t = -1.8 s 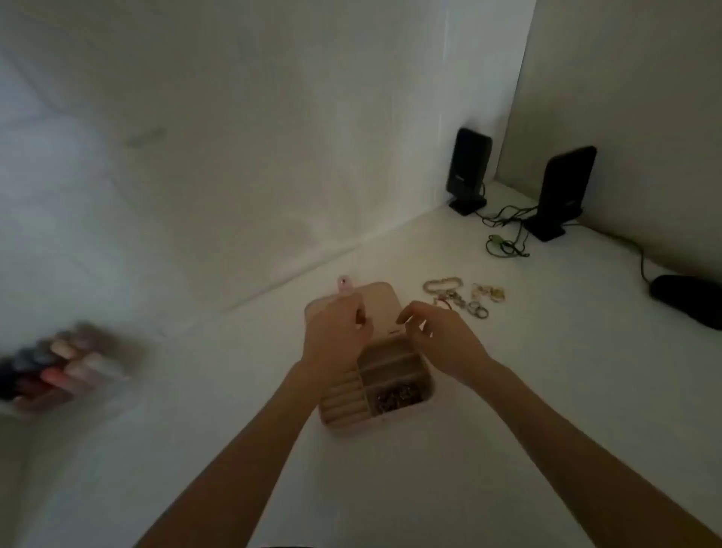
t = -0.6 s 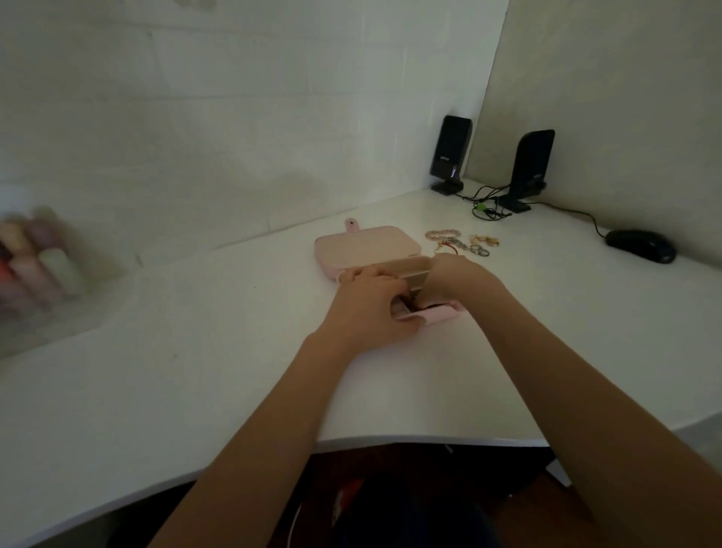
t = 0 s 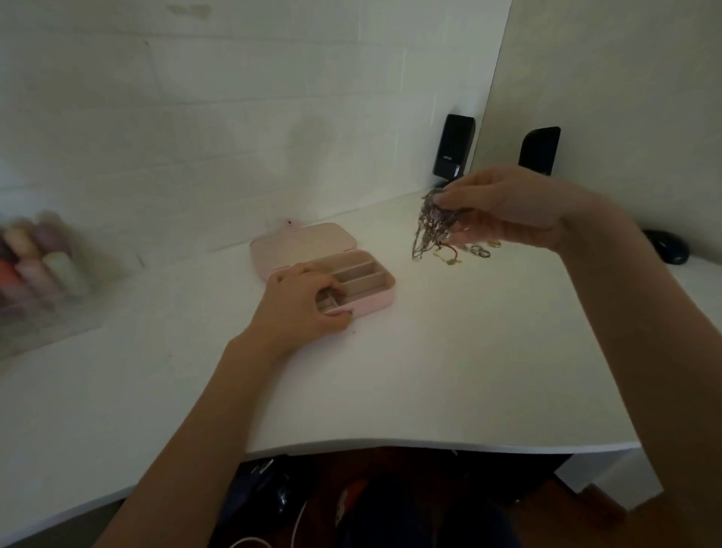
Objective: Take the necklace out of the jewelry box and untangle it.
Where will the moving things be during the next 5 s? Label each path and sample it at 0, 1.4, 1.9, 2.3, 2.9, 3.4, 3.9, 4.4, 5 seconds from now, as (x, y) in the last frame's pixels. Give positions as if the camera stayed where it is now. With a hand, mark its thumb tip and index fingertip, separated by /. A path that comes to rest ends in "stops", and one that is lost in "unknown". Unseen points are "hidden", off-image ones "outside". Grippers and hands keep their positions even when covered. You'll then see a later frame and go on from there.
pink jewelry box: (327, 271) (351, 265) stops
tangled bunch of necklaces: (433, 224) (413, 312) (410, 313) (420, 317) (427, 331) (396, 340) (383, 336) (374, 329) (366, 328)
thin silver pendant necklace: hidden hidden hidden (445, 290) (461, 266) (462, 269) (471, 294) (464, 285) (466, 305)
left hand: (351, 314)/(345, 292) (384, 253)/(393, 253) (403, 253)/(417, 247) (404, 280)/(407, 278) (445, 294)/(447, 297) (421, 283)/(424, 296) (389, 261)/(388, 285) (383, 269)/(369, 290) (364, 259)/(352, 291)
right hand: (432, 202)/(429, 211) (449, 277)/(445, 274) (409, 283)/(401, 284) (462, 238)/(449, 245) (472, 231)/(463, 210) (519, 222)/(508, 212) (560, 236)/(553, 226) (555, 243)/(543, 233) (591, 253)/(575, 238)

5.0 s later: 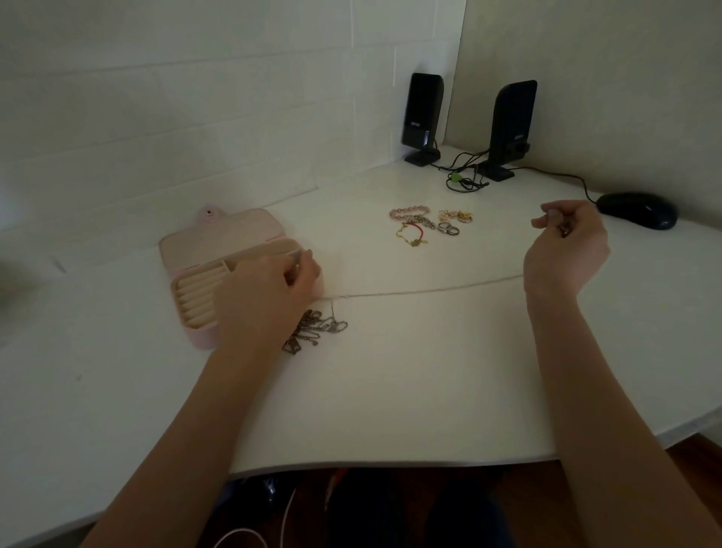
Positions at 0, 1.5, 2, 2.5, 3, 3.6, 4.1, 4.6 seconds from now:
tangled bunch of necklaces: (309, 329) (286, 326) stops
thin silver pendant necklace: (431, 290) (440, 301) (439, 298) (445, 277) (451, 265) (424, 278) (465, 235) (466, 248)
left hand: (303, 249)/(292, 287) (412, 267)/(414, 257) (382, 234)/(402, 247) (314, 219)/(344, 224) (267, 222)/(297, 221) (418, 253)/(415, 223) (419, 260)/(431, 259) (419, 258)/(424, 252)
right hand: (564, 225)/(547, 209) (424, 223)/(389, 225) (426, 229)/(398, 227) (439, 220)/(452, 270) (455, 228)/(450, 225) (428, 232)/(425, 225) (518, 190)/(518, 185) (523, 224)/(521, 222)

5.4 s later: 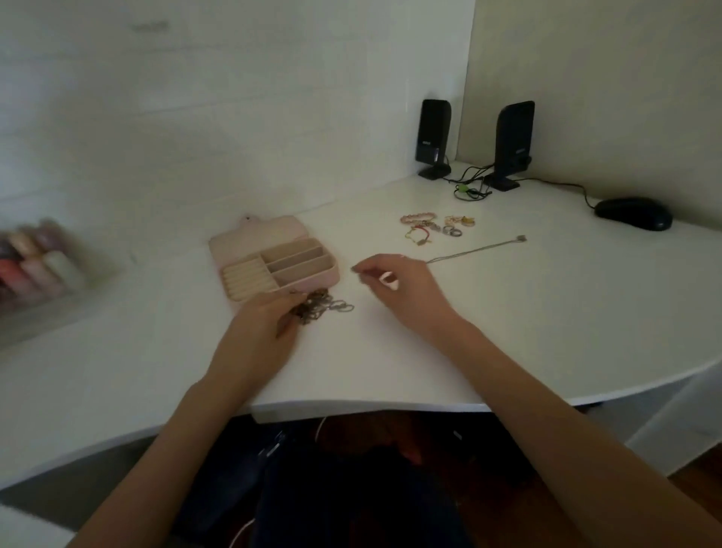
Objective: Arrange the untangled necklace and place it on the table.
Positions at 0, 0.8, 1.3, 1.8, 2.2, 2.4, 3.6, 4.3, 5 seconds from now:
tangled bunch of necklaces: (315, 305) (319, 306) (304, 316) (302, 319) (300, 318) (301, 317) (300, 320) (300, 318) (316, 314)
left hand: (292, 315)/(312, 293) (296, 309)/(294, 308) (273, 284)/(265, 280) (296, 303)/(276, 290) (267, 301)/(279, 284) (265, 299)/(278, 281) (266, 286)/(266, 293) (278, 284)/(284, 294) (300, 304)/(310, 309)
right hand: (365, 278)/(355, 271) (311, 277)/(312, 278) (302, 288)/(292, 282) (288, 295)/(289, 295) (304, 280)/(302, 282) (305, 275)/(302, 274) (304, 282)/(295, 273) (300, 276)/(289, 272) (294, 285)/(292, 275)

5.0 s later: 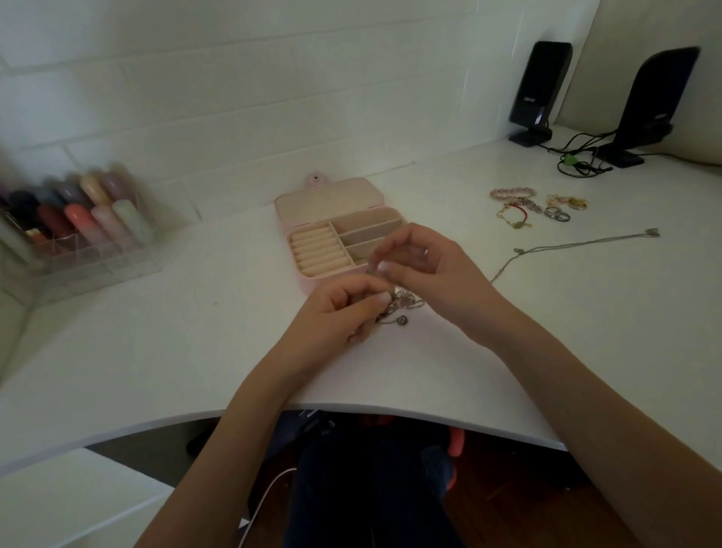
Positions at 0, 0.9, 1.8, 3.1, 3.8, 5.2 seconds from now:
tangled bunch of necklaces: (395, 302) (398, 298) (359, 312) (354, 312) (333, 304) (383, 299)
left hand: (388, 294)/(402, 303) (383, 294)/(343, 210) (327, 274)/(338, 266) (337, 308)/(355, 304) (313, 262)/(318, 272) (380, 265)/(377, 298)
right hand: (379, 268)/(378, 256) (399, 256)/(399, 263) (478, 181)/(474, 194) (529, 170)/(525, 169) (465, 272)/(462, 284) (527, 293)/(529, 317)

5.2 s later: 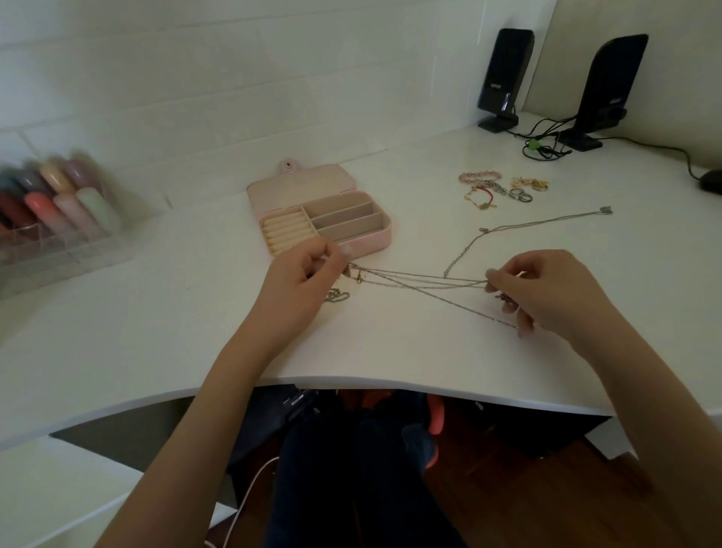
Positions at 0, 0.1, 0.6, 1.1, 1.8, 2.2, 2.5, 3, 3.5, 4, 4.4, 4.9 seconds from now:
tangled bunch of necklaces: (352, 277) (357, 278) (358, 283) (360, 257) (373, 277) (384, 271) (382, 277) (399, 288) (413, 297) (406, 299) (401, 296) (390, 301)
left hand: (347, 244)/(345, 275) (359, 243)/(348, 282) (365, 286)/(351, 285) (353, 252)/(359, 248) (380, 284)/(375, 281) (378, 260)/(379, 262) (374, 253)/(382, 260) (394, 268)/(394, 279) (416, 293)/(408, 296) (421, 289)/(404, 305) (419, 303)/(412, 307) (418, 290)/(410, 301)
right hand: (488, 268)/(490, 290) (489, 269)/(493, 289) (502, 255)/(504, 273) (520, 255)/(515, 274) (549, 250)/(545, 267) (550, 251)/(545, 269) (535, 258)/(536, 277) (546, 273)/(546, 288) (558, 268)/(561, 277) (551, 269)/(556, 280) (548, 280)/(553, 283) (403, 310)/(412, 284)

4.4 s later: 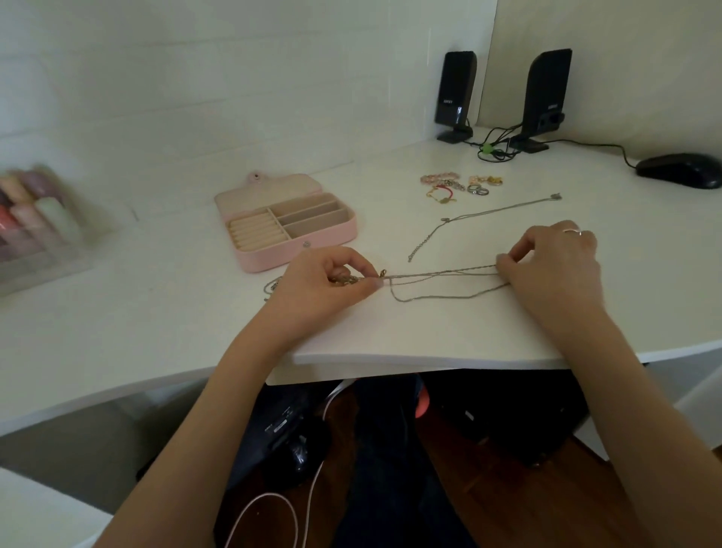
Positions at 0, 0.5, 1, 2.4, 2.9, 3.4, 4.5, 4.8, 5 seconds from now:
tangled bunch of necklaces: (367, 279) (353, 277) (362, 280) (371, 274) (380, 270) (380, 264) (375, 265) (373, 271) (377, 271)
left hand: (382, 277)/(376, 283) (379, 264)/(373, 276) (375, 284)/(375, 282) (363, 253)/(369, 267) (385, 262)/(369, 276) (373, 268)/(382, 267) (367, 259)/(387, 262) (370, 263)/(390, 260) (374, 260)/(391, 261)
right hand: (506, 255)/(512, 258) (367, 285)/(373, 258) (388, 257)/(393, 265) (383, 243)/(391, 260) (386, 250)/(385, 262) (418, 228)/(420, 241) (409, 227)/(404, 246) (402, 232)/(400, 252) (400, 235)/(392, 255)

